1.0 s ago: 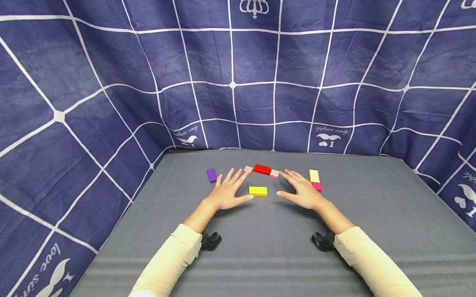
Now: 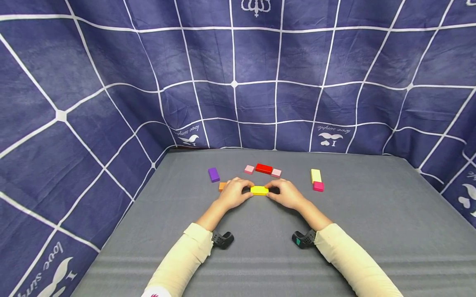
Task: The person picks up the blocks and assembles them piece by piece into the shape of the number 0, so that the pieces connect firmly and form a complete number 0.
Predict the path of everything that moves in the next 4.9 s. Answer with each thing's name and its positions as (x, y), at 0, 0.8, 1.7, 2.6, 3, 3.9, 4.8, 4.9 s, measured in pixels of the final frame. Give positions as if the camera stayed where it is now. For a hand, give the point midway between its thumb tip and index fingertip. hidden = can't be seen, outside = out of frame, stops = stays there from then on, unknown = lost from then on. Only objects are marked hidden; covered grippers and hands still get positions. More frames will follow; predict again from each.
bright yellow rectangular block: (260, 191) (262, 195) (265, 216) stops
left hand: (252, 192) (253, 197) (256, 221) stops
right hand: (264, 193) (267, 198) (271, 220) (272, 223) (297, 201) (321, 188) (316, 189) (314, 190)

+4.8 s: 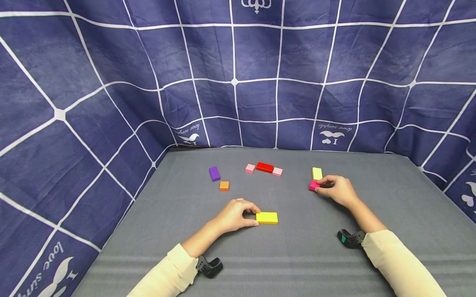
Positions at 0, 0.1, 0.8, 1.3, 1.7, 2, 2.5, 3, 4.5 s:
magenta square block: (315, 186) (312, 186) (295, 197) (284, 206) (282, 210) stops
left hand: (257, 223) (257, 222) (257, 222) (257, 223) (257, 223) (257, 222) (257, 222) (257, 222) (222, 187)
right hand: (318, 188) (316, 189) (297, 200) (285, 210) (283, 214) (282, 215) (276, 214) (270, 218) (270, 219)

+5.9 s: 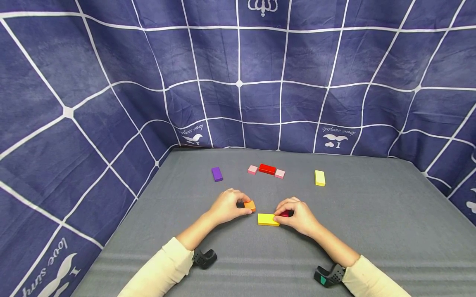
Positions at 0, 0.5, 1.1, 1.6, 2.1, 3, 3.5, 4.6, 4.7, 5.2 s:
left hand: (248, 209) (251, 215) (250, 215) (251, 215) (253, 214) (262, 221) stops
right hand: (272, 220) (273, 220) (273, 221) (273, 220) (273, 220) (273, 220) (282, 205) (321, 177) stops

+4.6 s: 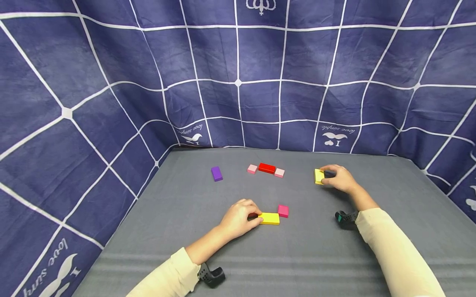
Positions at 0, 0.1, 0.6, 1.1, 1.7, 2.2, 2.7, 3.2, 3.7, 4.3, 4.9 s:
pale yellow rectangular block: (319, 177) (319, 176) (320, 176) (319, 177) (305, 181) (293, 190) (285, 195) stops
right hand: (321, 176) (321, 177) (322, 179) (321, 180) (308, 184) (296, 194) (286, 199) (283, 201) (283, 199) (284, 200) (281, 206)

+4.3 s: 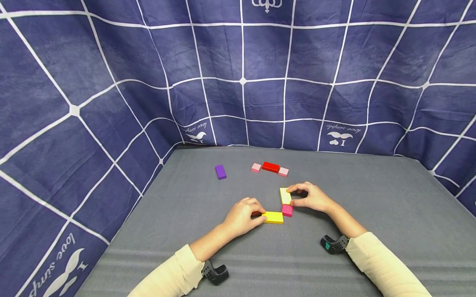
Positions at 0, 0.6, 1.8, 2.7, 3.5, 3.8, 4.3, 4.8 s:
purple rectangular block: (220, 172) (220, 172) (220, 172) (220, 172) (221, 173) (224, 174) (232, 179) (247, 187)
left hand: (264, 219) (264, 219) (263, 218) (217, 175) (217, 175) (219, 176) (228, 182) (243, 190)
right hand: (288, 199) (285, 206) (285, 210) stops

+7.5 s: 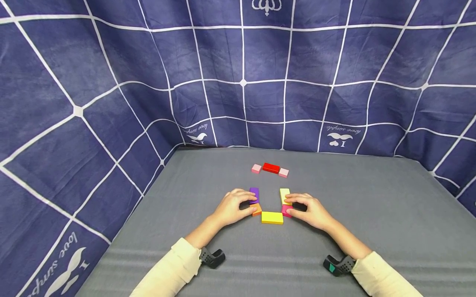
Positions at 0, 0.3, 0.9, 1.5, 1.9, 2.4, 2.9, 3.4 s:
right hand: (285, 210) (285, 209) (285, 176) (283, 163) (281, 172) (282, 173) (282, 175) (279, 182)

